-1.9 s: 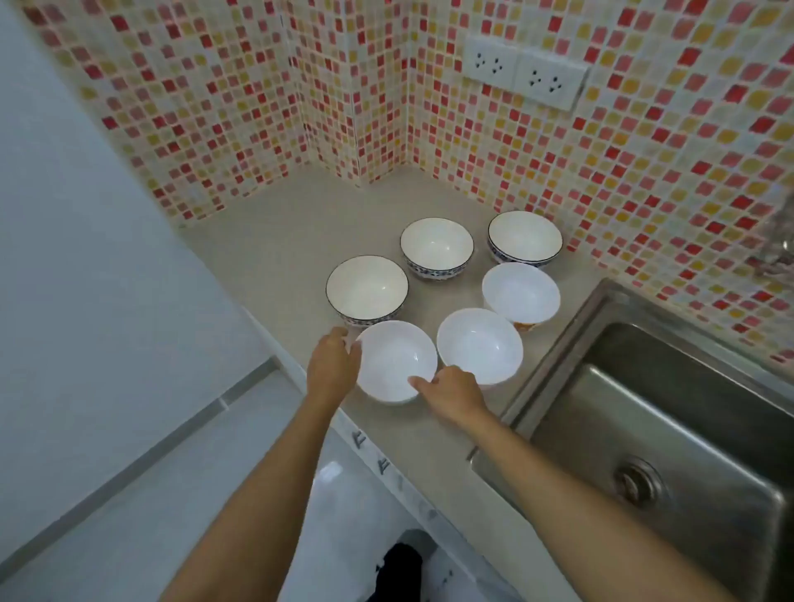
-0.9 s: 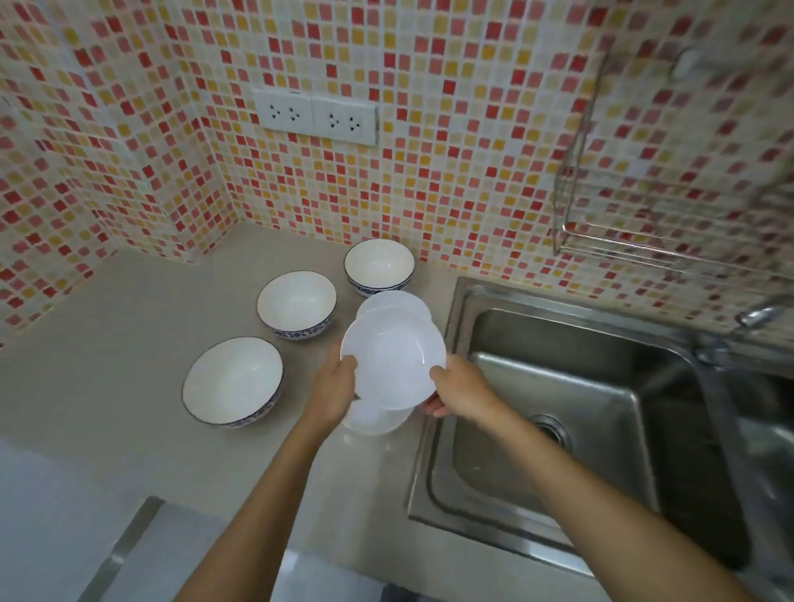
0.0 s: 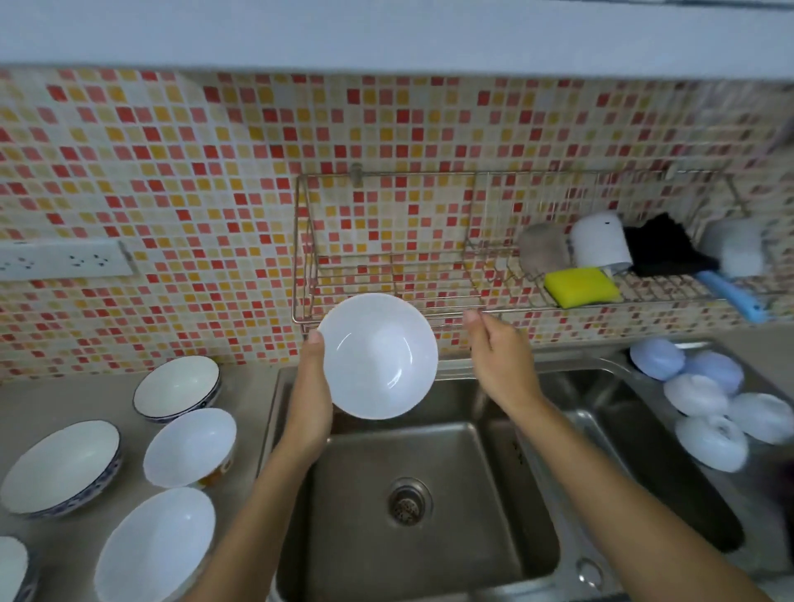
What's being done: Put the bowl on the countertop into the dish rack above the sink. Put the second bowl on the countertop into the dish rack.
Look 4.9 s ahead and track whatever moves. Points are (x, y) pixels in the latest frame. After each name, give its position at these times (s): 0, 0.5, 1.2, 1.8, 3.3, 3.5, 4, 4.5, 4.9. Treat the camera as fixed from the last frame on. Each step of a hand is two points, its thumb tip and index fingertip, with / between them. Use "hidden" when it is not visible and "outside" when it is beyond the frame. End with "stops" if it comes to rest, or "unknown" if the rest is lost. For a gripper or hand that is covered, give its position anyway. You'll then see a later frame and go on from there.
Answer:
white bowl with bear print: (376, 355) (411, 253) (422, 287) (436, 274) stops
white bowl with small cartoon print: (155, 547) (155, 547) (155, 547) (155, 547) (168, 542) (173, 550) (251, 431) (312, 341) (348, 279)
left hand: (321, 329)/(339, 319) (430, 239)/(384, 202) (433, 303)/(432, 263) (438, 294)/(431, 260) (110, 592)/(107, 579) (107, 590)/(123, 572) (202, 442)/(199, 424) (244, 333)/(258, 322) (296, 260)/(298, 256)
right hand: (471, 312)/(458, 331) (467, 294)/(485, 267) (469, 299)/(490, 273) (470, 309)/(488, 282) (205, 536)/(216, 508) (218, 539)/(221, 518) (292, 434)/(295, 417) (371, 320)/(358, 332) (450, 288)/(447, 286)

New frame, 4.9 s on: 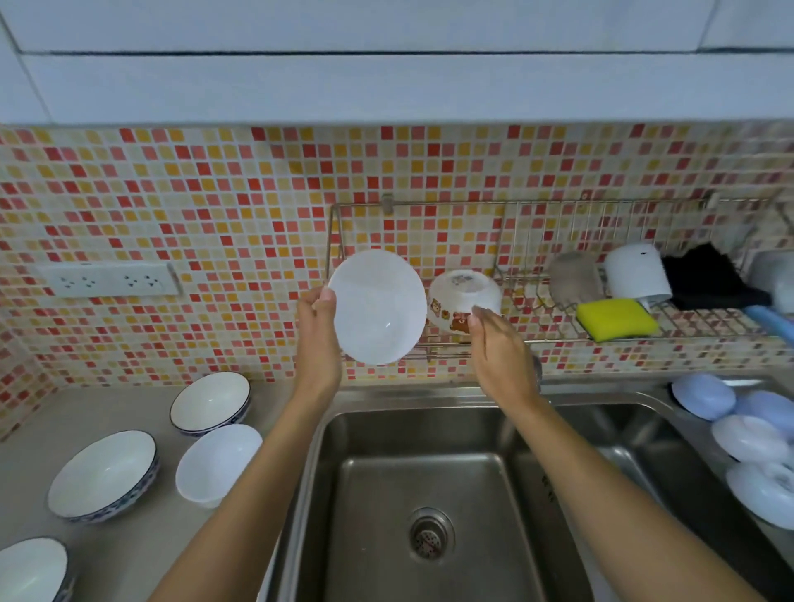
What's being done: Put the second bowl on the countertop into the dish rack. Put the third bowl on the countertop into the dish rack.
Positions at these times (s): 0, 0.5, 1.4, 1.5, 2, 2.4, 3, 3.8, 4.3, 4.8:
white bowl with small cartoon print: (376, 307) (411, 283) (385, 302) (387, 301) (375, 301) stops
white bowl with colorful cartoon print: (217, 464) (217, 464) (217, 464) (217, 464) (217, 464) (217, 464) (217, 464) (228, 464) (287, 443) (395, 407)
left hand: (328, 289)/(329, 284) (427, 303)/(396, 254) (406, 314)/(396, 281) (403, 306)/(391, 284) (399, 321)/(388, 295) (395, 332)/(382, 299) (231, 451)/(212, 428) (192, 490)/(190, 482) (261, 452)/(254, 428) (359, 393)/(357, 375)
right hand: (477, 318)/(474, 315) (473, 333)/(486, 314) (475, 332)/(483, 315) (474, 334)/(480, 313) (479, 351)/(485, 326) (475, 349)/(486, 326) (302, 471)/(318, 435) (260, 472)/(269, 459) (322, 457)/(327, 438) (438, 422)/(437, 401)

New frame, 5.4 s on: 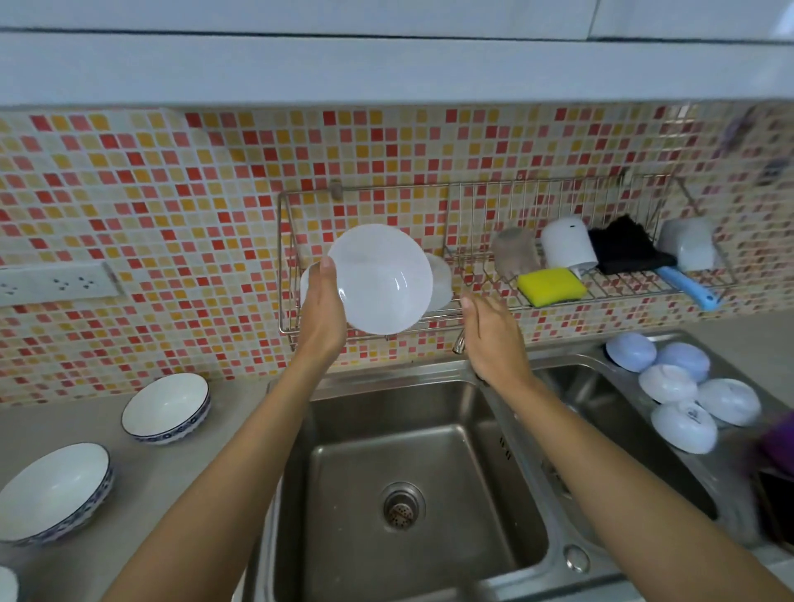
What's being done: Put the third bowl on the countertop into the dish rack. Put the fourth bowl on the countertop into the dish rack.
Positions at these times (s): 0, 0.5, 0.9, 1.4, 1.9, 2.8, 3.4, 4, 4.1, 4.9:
white bowl with colorful cartoon print: (378, 279) (396, 234) (416, 255) (422, 280) stops
blue floral ceramic bowl: (7, 585) (7, 585) (7, 585) (7, 585) (7, 585) (7, 585) (7, 585) (7, 585) outside (109, 543)
left hand: (329, 255)/(340, 249) (414, 252)/(373, 215) (421, 290)/(415, 235) (421, 311)/(427, 256) (420, 290)/(415, 253) (345, 294)/(336, 271) (241, 390)/(218, 362) outside outside (25, 580)/(33, 563)
right hand: (469, 300)/(459, 302) (462, 306)/(474, 288) (462, 308)/(471, 290) (463, 308)/(472, 291) (462, 307)/(470, 294) (414, 283)/(432, 254) (288, 387)/(287, 350) outside/(52, 554) outside/(37, 574) (150, 533)/(143, 524)

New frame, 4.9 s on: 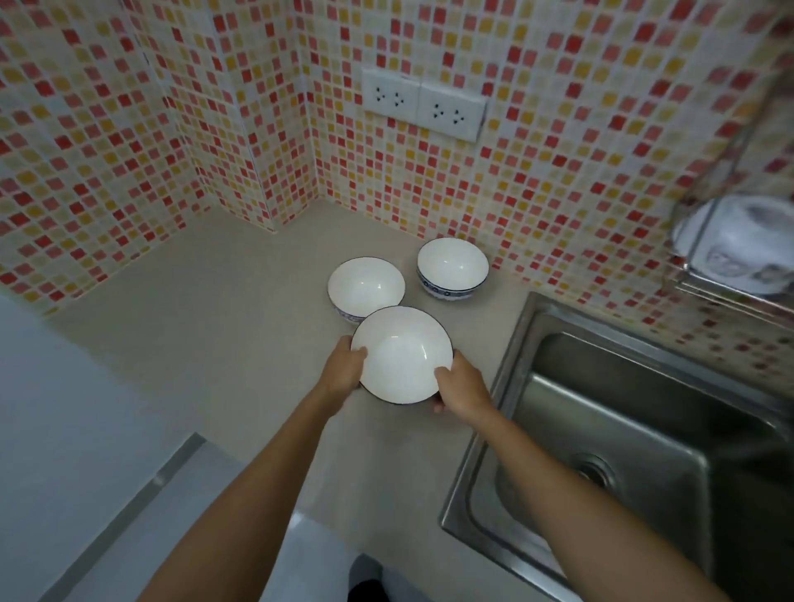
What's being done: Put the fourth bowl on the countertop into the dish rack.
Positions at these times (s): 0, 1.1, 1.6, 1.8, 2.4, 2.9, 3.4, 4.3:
blue floral ceramic bowl: (401, 355) outside outside outside (782, 220) (752, 246) (748, 246) (735, 246)
left hand: (361, 349)/(363, 338) outside outside outside (787, 287)/outside (770, 298)/outside (764, 302)/outside (793, 265)/outside
right hand: (444, 375)/(434, 360) outside outside outside outside outside outside outside

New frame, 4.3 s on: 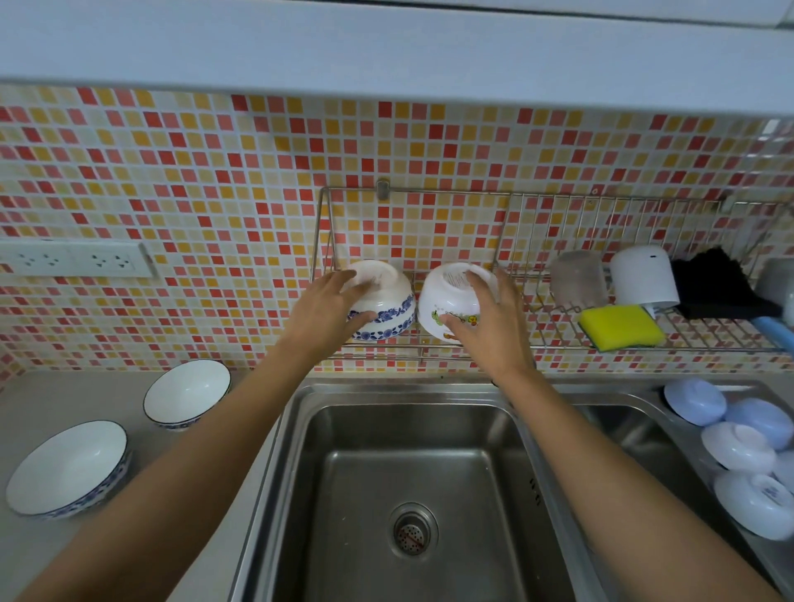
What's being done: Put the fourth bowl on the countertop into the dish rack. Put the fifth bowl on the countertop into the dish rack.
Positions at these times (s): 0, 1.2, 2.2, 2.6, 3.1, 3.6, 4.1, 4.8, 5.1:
blue floral ceramic bowl: (68, 468) (68, 468) (122, 474) (274, 452) (376, 411) (382, 325) (450, 240) (465, 278) (468, 296)
left hand: (371, 312)/(369, 278) outside (59, 504)/(66, 485) (218, 442)/(230, 437) (314, 378)/(342, 372) (314, 288)/(340, 291) (454, 215)/(421, 179) (466, 325)/(486, 268) (467, 341)/(490, 286)
right hand: (445, 315)/(472, 273) (108, 475)/(145, 455) (165, 483)/(168, 472) (319, 467)/(319, 450) (422, 434)/(417, 416) (498, 345)/(513, 319) (507, 356)/(519, 325) stops

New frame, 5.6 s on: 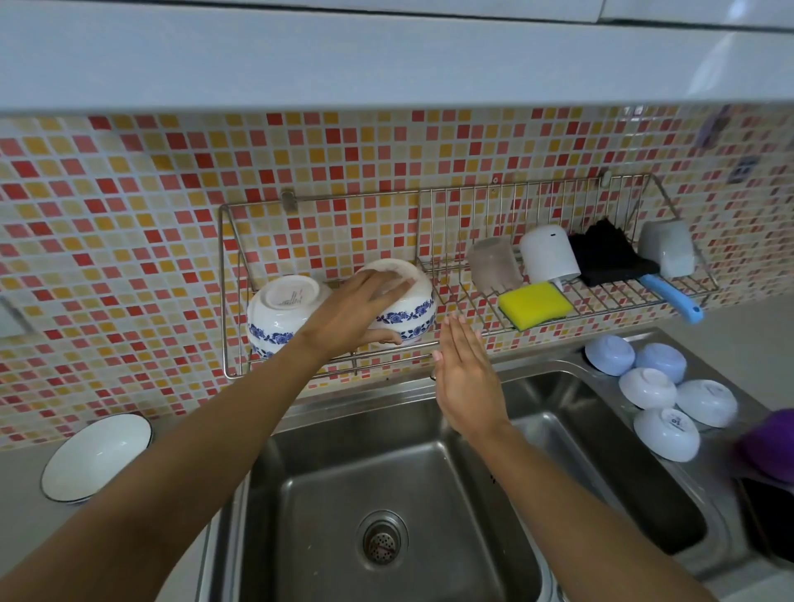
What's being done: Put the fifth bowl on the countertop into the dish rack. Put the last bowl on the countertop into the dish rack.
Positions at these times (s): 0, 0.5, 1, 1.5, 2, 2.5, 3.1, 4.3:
blue patterned ceramic bowl: (96, 458) (96, 458) (96, 458) (96, 458) (96, 458) (108, 456) (124, 482) (255, 331)
left hand: (398, 335)/(407, 281) (313, 312)/(304, 284) (290, 328)/(285, 299) (63, 470)/(54, 448) outside (57, 490)/(56, 477) (70, 502)/(78, 489) (159, 316)/(193, 313)
right hand: (438, 352)/(446, 322) (409, 338)/(437, 305) (393, 319)/(422, 287) (150, 458)/(154, 430) (95, 476)/(135, 444) (147, 462)/(161, 447) (175, 486)/(183, 463) (371, 347)/(382, 312)

